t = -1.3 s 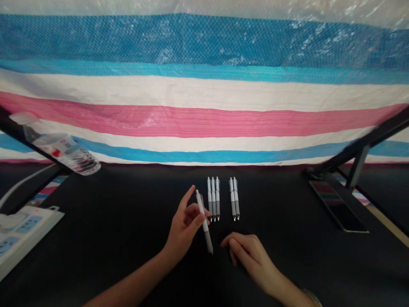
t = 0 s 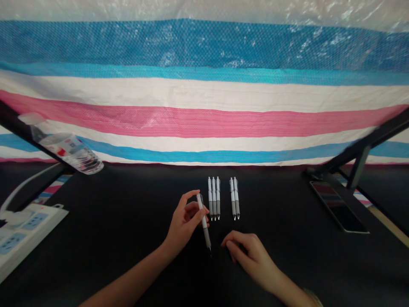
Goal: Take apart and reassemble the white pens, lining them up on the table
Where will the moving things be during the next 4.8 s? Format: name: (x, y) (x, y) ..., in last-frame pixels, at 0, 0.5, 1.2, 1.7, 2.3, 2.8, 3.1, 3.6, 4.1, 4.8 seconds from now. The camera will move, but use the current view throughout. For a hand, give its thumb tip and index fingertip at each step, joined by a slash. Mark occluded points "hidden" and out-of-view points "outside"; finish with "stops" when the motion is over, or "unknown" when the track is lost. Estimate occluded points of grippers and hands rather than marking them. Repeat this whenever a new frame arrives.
white pen with grey grip: (204, 223) (204, 198) stops
white pen with grey grip: (232, 199) (232, 199) (232, 199) (234, 210) (235, 221) (217, 233) (220, 237) (217, 238) (215, 234) (213, 232)
left hand: (208, 209)/(199, 193) (209, 190)/(205, 174) (215, 230)/(204, 242) (218, 247)/(212, 255) (207, 239)/(205, 241) (206, 230)/(206, 232) (207, 235)/(206, 238) (201, 232)/(202, 237) (200, 231)/(200, 235) (197, 229)/(197, 233)
right hand: (225, 241)/(223, 252) (227, 239)/(223, 249) (237, 227)/(225, 217) (240, 237)/(231, 233) (261, 214)/(262, 219) (237, 232)/(229, 238) (236, 237)/(229, 240) (238, 232)/(232, 251) (235, 234)/(237, 252) (236, 234)/(237, 246)

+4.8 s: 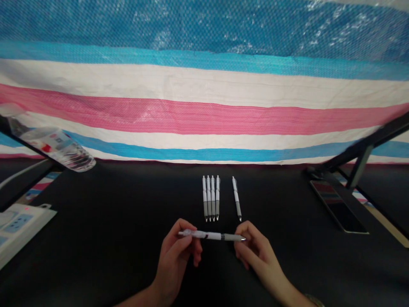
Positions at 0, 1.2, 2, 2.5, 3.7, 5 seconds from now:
white pen with grey grip: (212, 236) (205, 225) (211, 235) (212, 238) (211, 236) (201, 222)
left hand: (194, 232)/(195, 236) (183, 222)/(184, 224) (195, 231)/(193, 236) (197, 233)/(195, 237) (198, 230)/(195, 234) (202, 216)/(201, 202)
right hand: (236, 237)/(237, 249) (253, 233)/(253, 242) (237, 240)/(233, 236) (238, 240)/(238, 258) (233, 240)/(232, 255) (227, 245)/(220, 257)

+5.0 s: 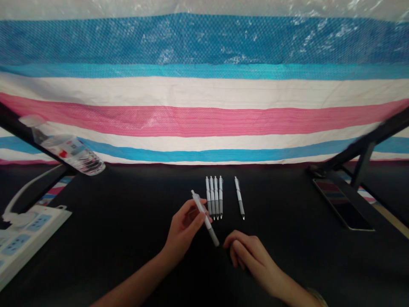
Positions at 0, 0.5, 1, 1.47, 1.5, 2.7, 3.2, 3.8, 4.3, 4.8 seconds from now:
white pen with grey grip: (206, 219) (206, 223) (204, 223) (204, 225) (204, 225) (204, 197) stops
white pen with grey grip: (240, 198) (240, 198) (240, 198) (240, 198) (240, 198) (239, 199) (253, 212) (213, 236) (211, 238) (212, 233)
left hand: (206, 213)/(205, 201) (208, 212)/(201, 191) (207, 213)/(199, 192) (205, 212)/(199, 193) (205, 211)/(198, 192) (214, 245)/(222, 225) (213, 246)/(213, 221) (200, 229)/(200, 233) (195, 229)/(196, 236) (194, 228)/(195, 235)
right hand: (231, 240)/(225, 253) (230, 242)/(224, 253) (228, 243)/(224, 255) (228, 244)/(225, 256) (228, 244)/(225, 256) (242, 224)/(238, 216) (265, 222)/(270, 225) (231, 235)/(225, 245) (235, 240)/(232, 257) (238, 233)/(238, 251)

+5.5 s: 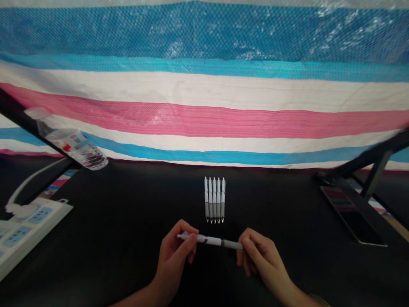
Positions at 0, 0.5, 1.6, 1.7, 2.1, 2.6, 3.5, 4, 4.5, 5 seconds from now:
white pen with grey grip: (213, 241) (213, 234) (213, 246) (214, 248) (209, 248) (208, 246) (203, 224) (200, 234) (201, 233) (199, 230)
left hand: (194, 232)/(195, 238) (190, 226)/(190, 233) (202, 239)/(198, 245) (204, 242)/(200, 245) (197, 239)/(195, 245) (198, 237)/(196, 243) (199, 219)/(201, 212) (205, 218)/(199, 200) (204, 216)/(195, 197) (203, 215)/(196, 198)
right hand: (239, 238)/(239, 253) (244, 237)/(243, 235) (235, 250)/(232, 251) (237, 249)/(234, 261) (236, 255)/(231, 259) (232, 253)/(230, 256) (227, 252)/(219, 249) (226, 250)/(219, 247) stops

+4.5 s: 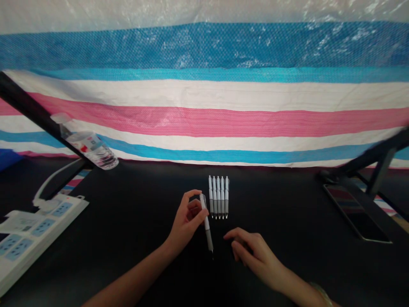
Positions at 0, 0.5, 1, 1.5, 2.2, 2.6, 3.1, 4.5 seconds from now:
white pen with grey grip: (211, 197) (211, 197) (211, 197) (211, 197) (211, 197) (211, 197) (211, 197) (222, 194)
white pen with grey grip: (207, 224) (205, 222) (204, 219) (204, 217) (207, 197) (208, 196) (208, 197) (218, 194)
white pen with grey grip: (219, 197) (219, 197) (219, 197) (219, 197) (219, 197) (219, 197) (219, 197) (229, 194)
white pen with grey grip: (222, 197) (222, 197) (222, 197) (222, 197) (222, 197) (222, 197) (222, 197) (233, 194)
white pen with grey grip: (227, 197) (227, 197) (227, 197) (227, 197) (227, 197) (227, 197) (227, 197) (237, 193)
left hand: (209, 210)/(201, 193) (208, 209)/(201, 194) (207, 207)/(201, 190) (206, 206)/(201, 189) (208, 189)/(204, 173) (207, 203)/(207, 185) (207, 218)/(214, 194) (205, 212)/(222, 208)
right hand: (230, 242)/(223, 242) (230, 241)/(223, 241) (229, 242)/(223, 242) (229, 241)/(223, 241) (232, 235)/(225, 235) (238, 227)/(231, 228) (240, 222)/(233, 208) (238, 215)/(229, 201)

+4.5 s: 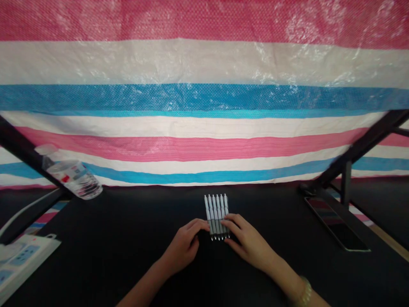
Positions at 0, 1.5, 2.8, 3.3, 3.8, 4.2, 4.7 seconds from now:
white pen with grey grip: (208, 217) (208, 218) (207, 242) (208, 243) (208, 244) stops
left hand: (196, 239)/(212, 233) (196, 232)/(203, 237) (208, 234)/(211, 230) stops
right hand: (230, 238)/(219, 224) (207, 261)/(199, 249) (212, 265)/(202, 286) (212, 263)/(202, 281) (212, 266)/(204, 273) (211, 268)/(205, 273) (213, 263)/(205, 270)

